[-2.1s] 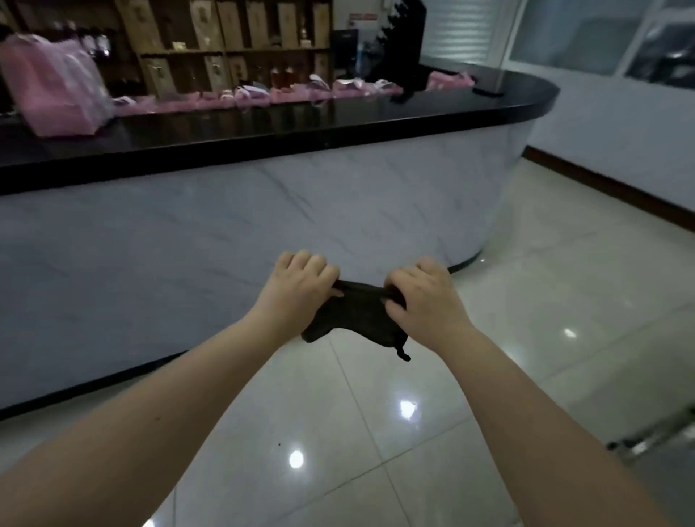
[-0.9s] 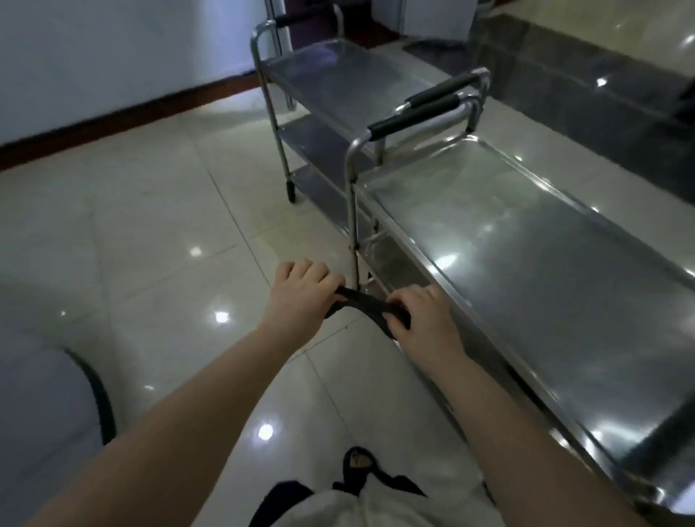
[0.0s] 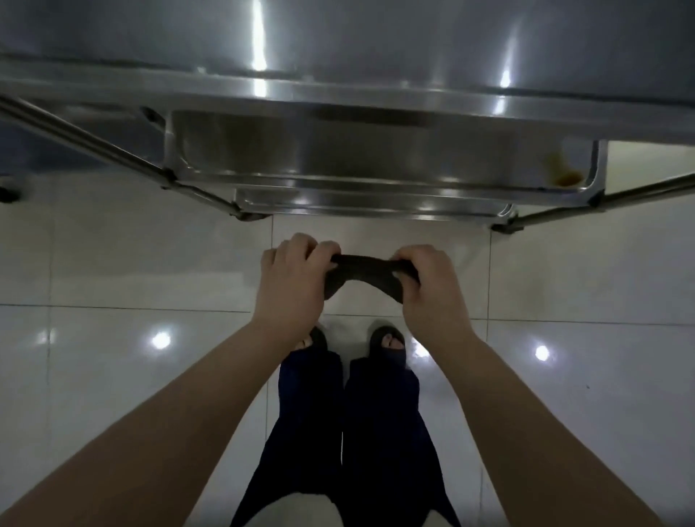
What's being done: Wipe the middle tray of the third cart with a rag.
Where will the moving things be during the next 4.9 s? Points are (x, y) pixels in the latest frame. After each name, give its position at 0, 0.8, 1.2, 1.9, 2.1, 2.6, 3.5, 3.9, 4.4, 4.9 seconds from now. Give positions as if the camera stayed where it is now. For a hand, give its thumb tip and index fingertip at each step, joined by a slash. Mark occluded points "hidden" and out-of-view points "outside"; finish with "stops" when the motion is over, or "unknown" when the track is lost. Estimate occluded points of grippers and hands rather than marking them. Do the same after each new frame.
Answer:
dark folded rag: (366, 272) (380, 164) (382, 160) (444, 149) (449, 145) (464, 131) (490, 148) (539, 148) (513, 175) (530, 191)
left hand: (327, 266)/(327, 256) (303, 145)/(303, 118) (306, 137)/(308, 109) (395, 117)/(400, 89) (391, 115)/(398, 89) (392, 117)/(397, 89) (435, 119)/(428, 80) (496, 131)/(501, 99) stops
right hand: (403, 271)/(390, 262) (357, 166)/(358, 133) (345, 155)/(351, 118) (408, 135)/(428, 102) (422, 136)/(440, 101) (434, 123)/(455, 89) (463, 136)/(484, 100) (514, 133)/(541, 103) (483, 162)/(507, 131) (512, 174)/(543, 148)

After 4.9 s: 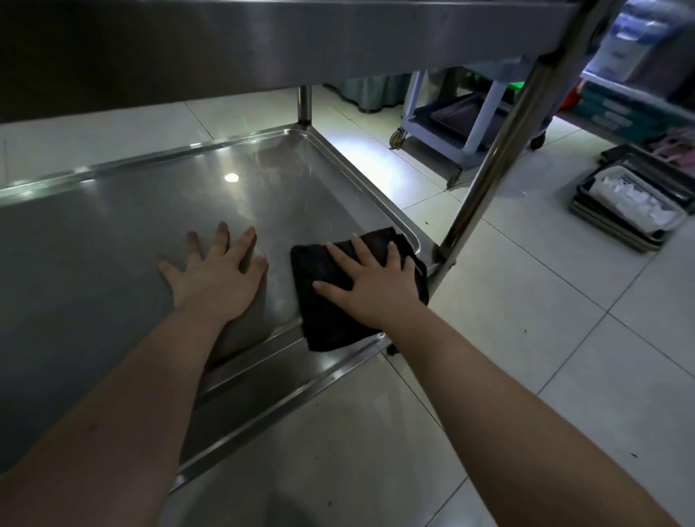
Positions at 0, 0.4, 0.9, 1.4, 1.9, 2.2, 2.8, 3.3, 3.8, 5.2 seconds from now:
dark folded rag: (357, 288) (360, 276) (373, 254) (293, 257) (159, 257) (316, 242) (149, 330) outside outside outside
left hand: (262, 252)/(250, 224) (262, 252)/(251, 225) (98, 298)/(91, 265) (80, 298)/(81, 265) (68, 301)/(60, 265) (75, 300)/(70, 264) (161, 307)/(153, 263) outside outside outside
right hand: (319, 281)/(332, 240) (318, 273)/(334, 235) (330, 252)/(344, 219) (247, 263)/(268, 223) (91, 270)/(123, 227) (264, 241)/(291, 210) (177, 274)/(185, 246) (129, 322)/(151, 274) (131, 324)/(151, 274) outside

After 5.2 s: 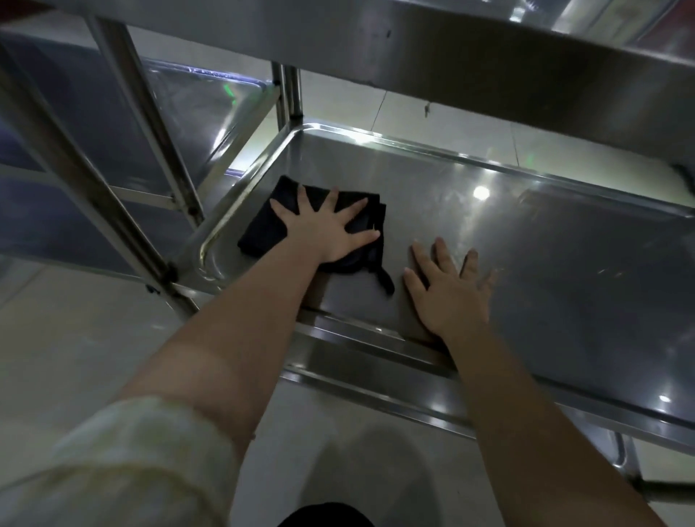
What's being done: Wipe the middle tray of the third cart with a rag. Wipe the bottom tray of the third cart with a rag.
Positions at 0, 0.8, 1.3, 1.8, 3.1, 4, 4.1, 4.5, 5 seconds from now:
dark folded rag: (315, 226) (249, 265) (299, 201) (283, 272) (513, 316) (617, 344) (683, 382) outside (586, 522)
left hand: (381, 233)/(364, 198) (307, 279)/(300, 234) (359, 207)/(342, 178) (354, 281)/(339, 235) (597, 354)/(573, 291) (562, 279)/(580, 271) (610, 313)/(639, 305) (673, 488)/outside (547, 464)/(553, 459)
right hand: (407, 267)/(417, 237) (405, 266)/(417, 237) (404, 268)/(418, 237) (404, 268)/(417, 239) (601, 308)/(605, 285) (680, 334)/outside outside outside (633, 524)/(644, 517)

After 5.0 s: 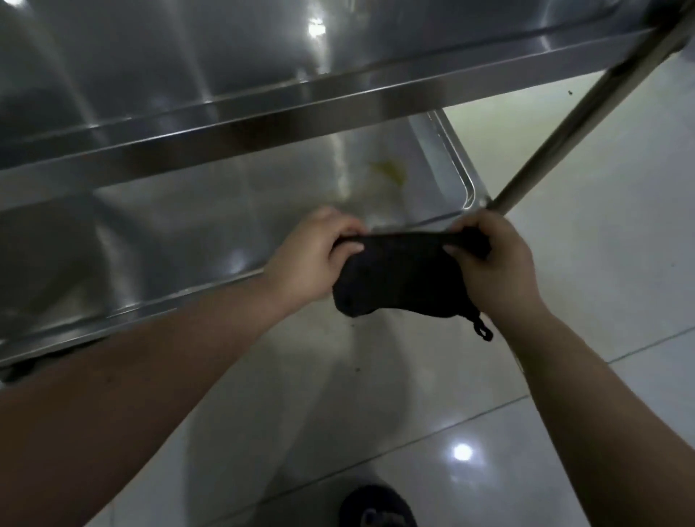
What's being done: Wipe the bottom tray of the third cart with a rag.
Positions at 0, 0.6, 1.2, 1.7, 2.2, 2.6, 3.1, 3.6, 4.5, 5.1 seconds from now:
dark folded rag: (407, 274) (386, 210) (365, 196) (351, 157) (362, 204) (425, 190) (413, 190) (414, 192) (288, 220) (363, 203)
left hand: (354, 243)/(361, 234) (306, 198)/(300, 173) (298, 198)/(293, 169) (299, 198)/(294, 171) (297, 199)/(294, 171) (300, 198)/(296, 172) (297, 198)/(295, 172) (235, 227)/(228, 197) (225, 224)/(221, 195) (227, 223)/(222, 195)
right hand: (449, 246)/(450, 231) (363, 218)/(365, 186) (340, 203)/(343, 171) (327, 168)/(328, 137) (336, 214)/(336, 179) (402, 200)/(402, 168) (390, 203)/(388, 168) (385, 201)/(390, 169) (256, 235)/(258, 199) (334, 214)/(338, 179)

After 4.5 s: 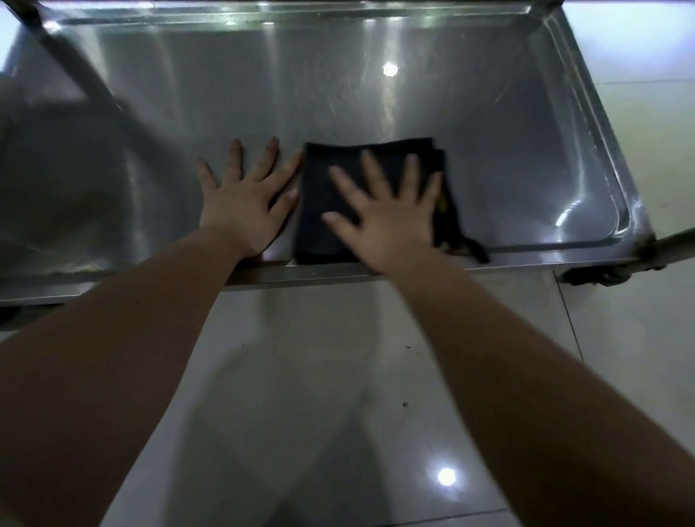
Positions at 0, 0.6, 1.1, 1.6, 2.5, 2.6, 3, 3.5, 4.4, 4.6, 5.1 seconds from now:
dark folded rag: (375, 201) (480, 199) (386, 205) (223, 211) (335, 174) (392, 178) (219, 227) (147, 219) (47, 228) (150, 239) (48, 262)
left hand: (291, 187)/(293, 148) (294, 187)/(295, 149) (148, 196)/(145, 156) (139, 195)/(137, 159) (148, 203)/(143, 166) (150, 204)/(144, 165) (133, 194)/(137, 163) (218, 205)/(190, 159) (130, 224)/(107, 172) (227, 247)/(207, 187) (132, 263)/(100, 205)
right hand: (330, 212)/(341, 164) (436, 206)/(452, 160) (342, 217)/(354, 169) (169, 226)/(178, 177) (297, 181)/(310, 141) (351, 184)/(369, 147) (165, 242)/(179, 192) (288, 211)/(296, 171) (252, 246)/(252, 194) stops

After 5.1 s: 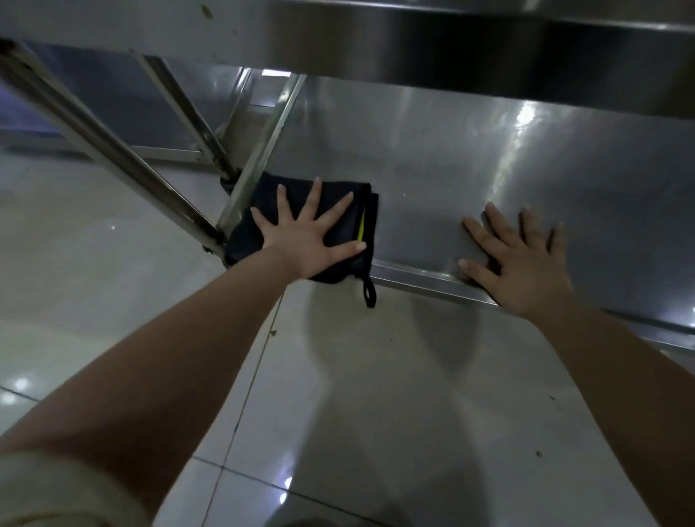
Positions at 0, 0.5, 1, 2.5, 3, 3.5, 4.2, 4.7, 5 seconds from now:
dark folded rag: (306, 227) (299, 174) (319, 138) (335, 221) (537, 257) (646, 267) (692, 273) (553, 242) (670, 227)
left hand: (364, 245)/(348, 194) (355, 182)/(338, 143) (374, 148)/(358, 111) (392, 243)/(376, 188) (595, 257)/(578, 211) (465, 222)/(466, 189) stops
right hand: (463, 261)/(469, 216) (458, 258)/(464, 213) (460, 253)/(465, 211) (544, 258)/(568, 219) (659, 198)/(646, 193) (592, 250)/(612, 209) (629, 261)/(650, 219) (500, 237)/(513, 196) (614, 210)/(640, 177)

